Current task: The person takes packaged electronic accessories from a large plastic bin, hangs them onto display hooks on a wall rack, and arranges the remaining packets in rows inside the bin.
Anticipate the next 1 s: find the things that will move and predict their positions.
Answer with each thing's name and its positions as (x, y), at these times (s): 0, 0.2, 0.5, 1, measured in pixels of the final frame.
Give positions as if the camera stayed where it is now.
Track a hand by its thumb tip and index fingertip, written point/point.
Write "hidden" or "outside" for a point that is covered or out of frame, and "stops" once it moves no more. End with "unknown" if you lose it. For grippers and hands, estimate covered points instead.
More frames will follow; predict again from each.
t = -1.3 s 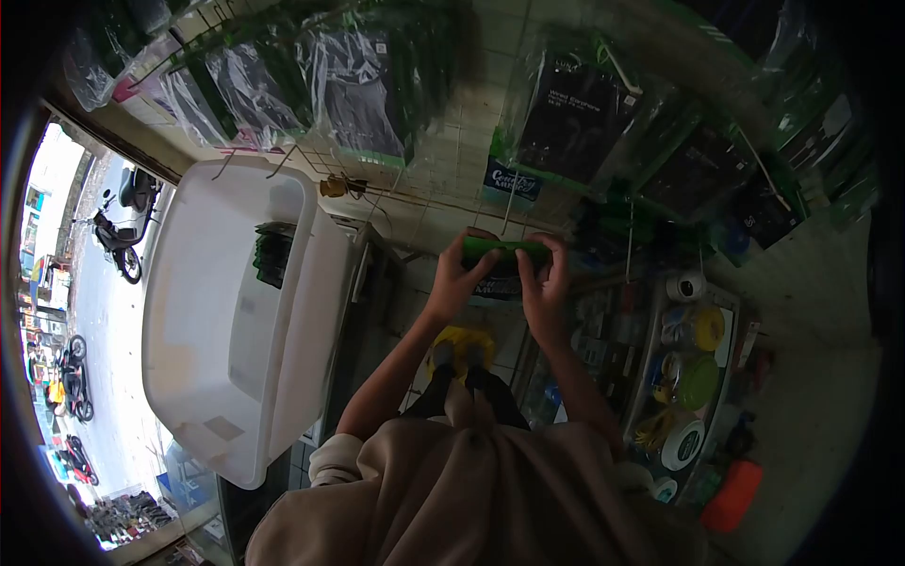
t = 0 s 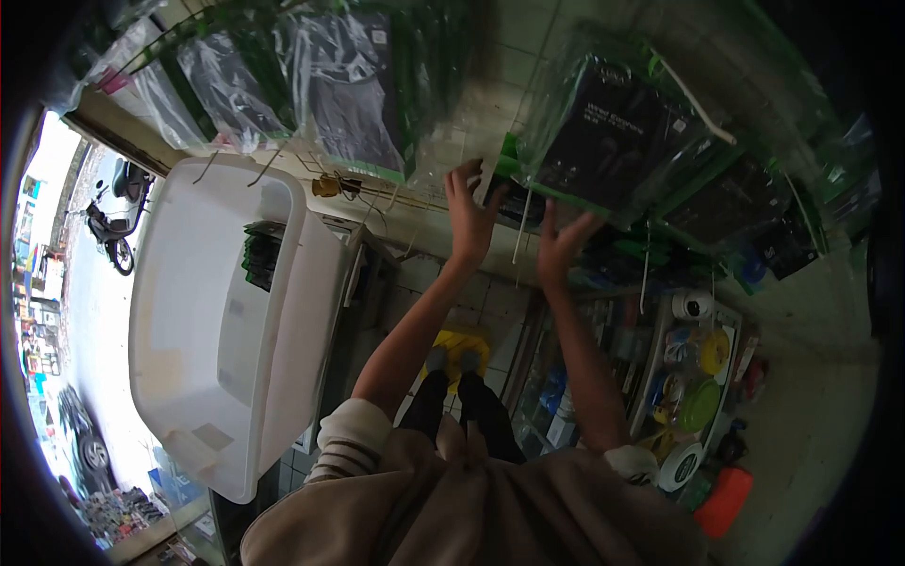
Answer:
left hand: (501, 187)/(481, 164) (436, 306)/(428, 294) (369, 470)/(364, 468) (217, 446)/(215, 441)
right hand: (546, 207)/(580, 195) (498, 319)/(508, 297) (497, 370)/(491, 365) (209, 384)/(205, 388)

